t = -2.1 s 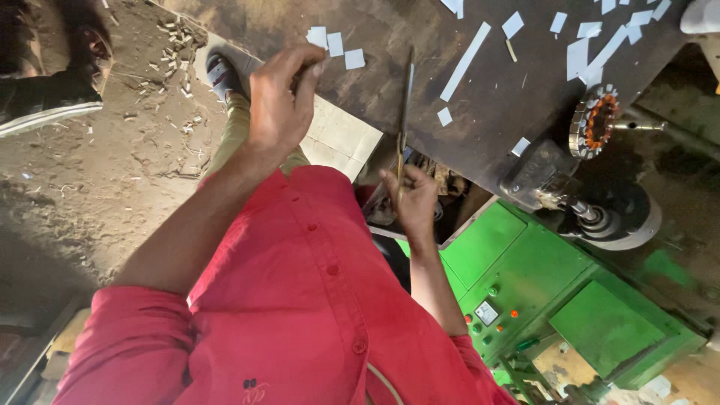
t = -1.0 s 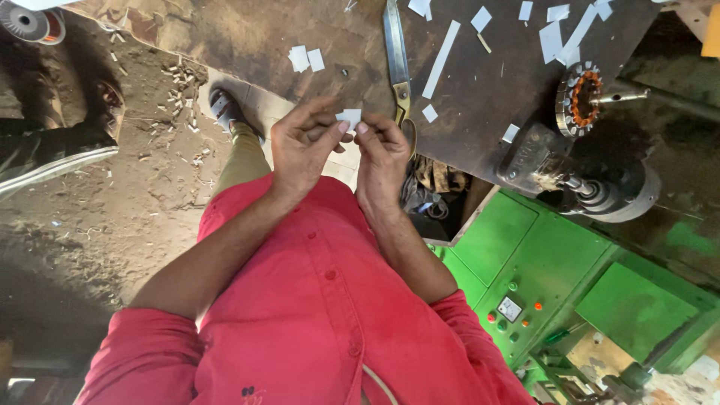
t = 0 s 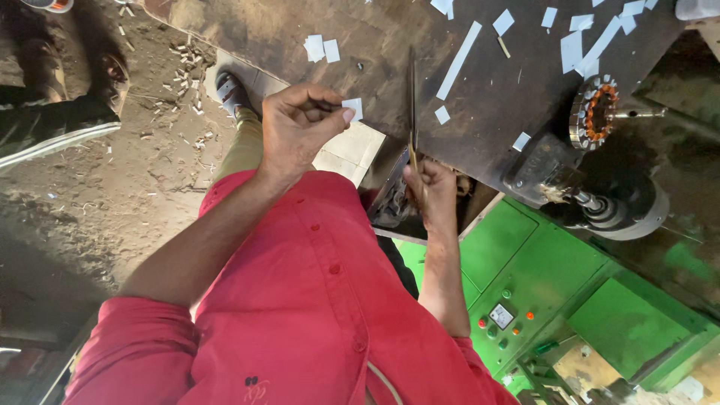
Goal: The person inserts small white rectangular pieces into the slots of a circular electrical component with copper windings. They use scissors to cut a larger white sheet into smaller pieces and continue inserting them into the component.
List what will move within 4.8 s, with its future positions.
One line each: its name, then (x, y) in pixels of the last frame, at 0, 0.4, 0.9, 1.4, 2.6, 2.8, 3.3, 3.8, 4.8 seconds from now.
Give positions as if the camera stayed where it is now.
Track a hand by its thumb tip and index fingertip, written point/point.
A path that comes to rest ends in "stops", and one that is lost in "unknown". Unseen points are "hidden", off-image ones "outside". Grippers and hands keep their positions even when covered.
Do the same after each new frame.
brass-handled scissors: (413, 137) (369, 161) (368, 166) (373, 161) (523, 134) stops
round stator with copper windings: hidden hidden hidden hidden (480, 64) (466, 46) (393, 20) (397, 24) (401, 35)
small white piece: (352, 109) (354, 98) (352, 95) (358, 96) (448, 147) (435, 127) (432, 68) (434, 16) hidden
left hand: (347, 115)/(340, 100) (349, 103)/(342, 90) (348, 99)/(342, 87) (351, 96)/(346, 84) (493, 71)/(535, 47) (497, 59)/(519, 44) (421, 22)/outside (425, 34)/outside (451, 16)/(442, 5)
right hand: (405, 171)/(405, 176) (387, 218)/(369, 212) (382, 214)/(369, 207) (366, 202)/(371, 202) (449, 151)/(458, 144) (425, 137)/(441, 130) (425, 82)/(432, 79) (431, 25)/(433, 22) (411, 120)/(407, 99)

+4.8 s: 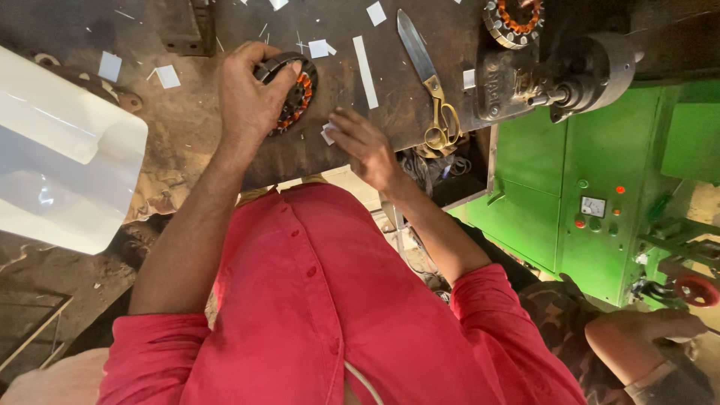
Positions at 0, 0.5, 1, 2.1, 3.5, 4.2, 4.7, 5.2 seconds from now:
round stator with copper windings: (288, 92) (279, 91) (284, 93) (272, 93) stops
small white piece: (328, 132) (358, 126) (320, 94) hidden hidden hidden hidden hidden
small white piece: hidden hidden hidden hidden (334, 133) (287, 83) hidden hidden
small white piece: hidden hidden hidden hidden hidden hidden (323, 131) (337, 144)
left hand: (294, 66)/(284, 62) (284, 69)/(273, 61) (293, 94)/(283, 57) (270, 75)/(262, 67) (271, 71)/(262, 63) (283, 94)/(269, 65) (270, 75)/(260, 69) (272, 72)/(263, 67)
right hand: (351, 136)/(333, 127) (365, 158)/(357, 134) (325, 106)/(326, 93) (359, 158)/(351, 142) (351, 162)/(341, 141) (293, 90)/(293, 86) (345, 119)/(334, 96) (345, 161)/(336, 153)

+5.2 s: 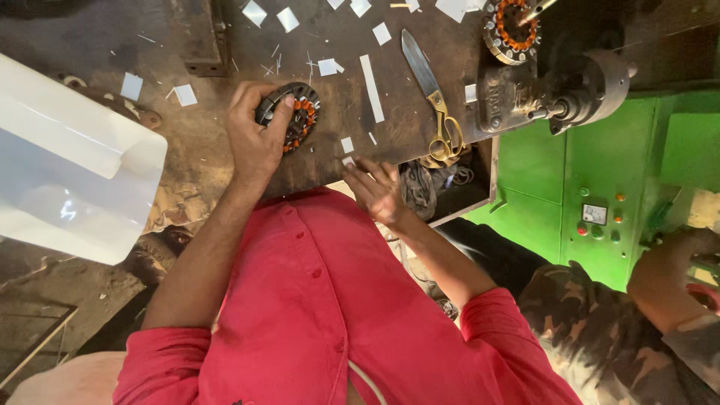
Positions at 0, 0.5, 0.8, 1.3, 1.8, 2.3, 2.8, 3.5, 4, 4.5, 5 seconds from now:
small white piece: (348, 162) (313, 113) hidden hidden hidden hidden hidden hidden hidden hidden hidden
small white piece: (348, 144) hidden hidden hidden (353, 172) (316, 112) hidden hidden hidden hidden hidden
small white piece: hidden hidden hidden hidden hidden hidden hidden hidden (298, 76) (346, 135) (310, 121)
left hand: (289, 99)/(280, 94) (298, 116)/(284, 94) (288, 114)/(275, 95) (292, 110)/(281, 98) (289, 103)/(279, 97) (298, 118)/(282, 92) (286, 117)/(276, 101) (292, 104)/(280, 89) (298, 124)/(289, 60) (287, 124)/(264, 98) (291, 128)/(276, 94)
right hand: (355, 178)/(346, 171) (314, 124)/(315, 109) (292, 107)/(292, 106) (301, 109)/(301, 99) (360, 184)/(348, 175) (317, 121)/(319, 111) (292, 112)/(291, 107) (342, 135)/(345, 110) (306, 82)/(306, 62) (346, 145)/(351, 133) (317, 134)/(318, 123)

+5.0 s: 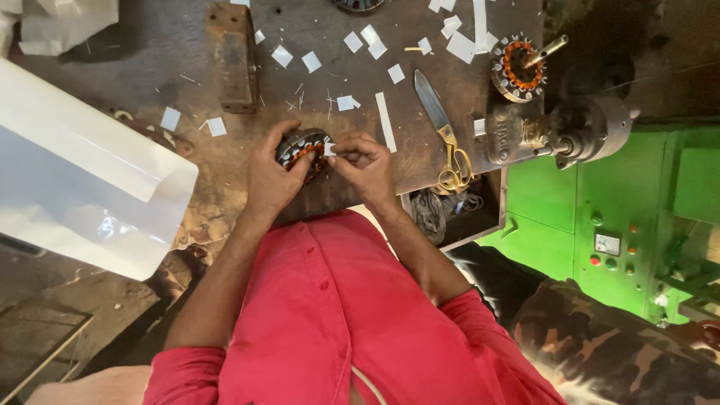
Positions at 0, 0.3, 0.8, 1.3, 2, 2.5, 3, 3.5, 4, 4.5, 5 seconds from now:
round stator with copper windings: (305, 154) (305, 157) (276, 169) (266, 170) (277, 171) (272, 171) (273, 170) (287, 172) (264, 170) stops
small white piece: (328, 149) (336, 152) (357, 142) (302, 124) (312, 129) (303, 130) (296, 128) (315, 140) (365, 162) (414, 148) (412, 153)
larger white rectangular piece: (461, 47) (461, 47) (461, 47) (467, 41) (440, 58) (443, 64) stops
left hand: (312, 155)/(299, 124) (316, 157)/(304, 125) (313, 161)/(308, 137) (273, 141)/(267, 133) (284, 143)/(278, 135) (277, 144)/(271, 135) (274, 143)/(268, 133) (297, 154)/(290, 146) (339, 168)/(336, 157) (386, 150)/(385, 137) (386, 157)/(381, 142)
right hand: (334, 160)/(336, 150) (332, 164)/(333, 153) (325, 166)/(329, 146) (459, 69)/(464, 45) (451, 71)/(452, 48) outside (453, 3)/outside (457, 13)/outside (457, 14)/(453, 1) (396, 143)/(396, 136) (463, 168)/(468, 143)

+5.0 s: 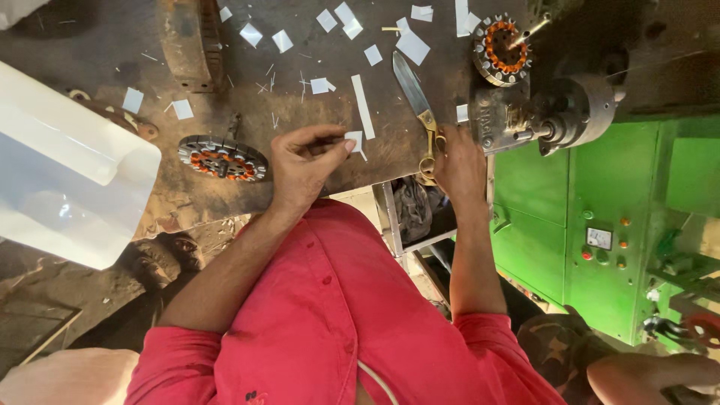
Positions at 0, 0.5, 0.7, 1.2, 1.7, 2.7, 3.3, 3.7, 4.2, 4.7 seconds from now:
brass-handled scissors: (426, 118) (426, 146) (376, 182) (351, 179) (347, 174) (391, 74) (391, 74) (394, 116) (403, 144) (365, 193)
small white piece: (353, 141) (350, 136) (346, 124) (340, 113) (337, 112) (335, 124) (336, 134) stops
small white piece: hidden hidden hidden hidden hidden hidden (364, 128) (359, 154) (351, 149) (344, 132)
left hand: (348, 145)/(343, 129) (341, 139)/(336, 124) (337, 130)/(331, 115) (330, 121)/(324, 107) (327, 116)/(321, 104) (325, 130)/(331, 118) (349, 137)/(354, 124) (355, 157)/(354, 142) (343, 154)/(341, 139) (336, 140)/(332, 125)
right hand: (439, 156)/(443, 130) (429, 170)/(427, 174) (407, 229)/(384, 225) (383, 229)/(371, 224) (361, 222)/(371, 225) unknown

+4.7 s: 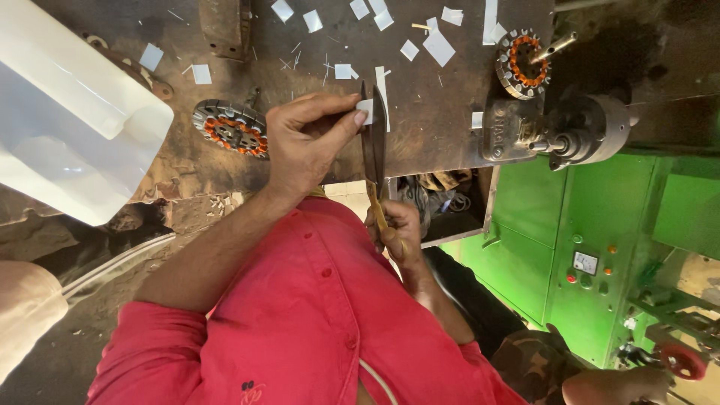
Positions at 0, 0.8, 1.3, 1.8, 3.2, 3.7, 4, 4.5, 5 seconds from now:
brass-handled scissors: (374, 177) (376, 164) (419, 119) stops
round stator with copper windings: (232, 129) (232, 129) (232, 129) (287, 132) (288, 122) (283, 121) (283, 130) (274, 127) (284, 129)
small white piece: (346, 118) (346, 118) (346, 118) (346, 118) (346, 118) (335, 181) (320, 126) hidden hidden
small white piece: (364, 111) (356, 122) (341, 124) (343, 169) hidden hidden hidden hidden hidden
left hand: (359, 116)/(358, 100) (348, 124)/(349, 108) (290, 121)/(297, 101) (285, 136)/(293, 90) (273, 109)/(265, 106) (274, 105)/(264, 102) (286, 124)/(266, 86) (273, 126)/(262, 102) (269, 118)/(258, 111)
right hand: (392, 236)/(369, 225) (372, 195)/(375, 197) (344, 179)/(354, 136) (347, 174)/(350, 164) (337, 155)/(343, 128) (344, 186)/(336, 181) (321, 142)/(323, 133) (278, 118)/(276, 115) (355, 126)/(355, 121)

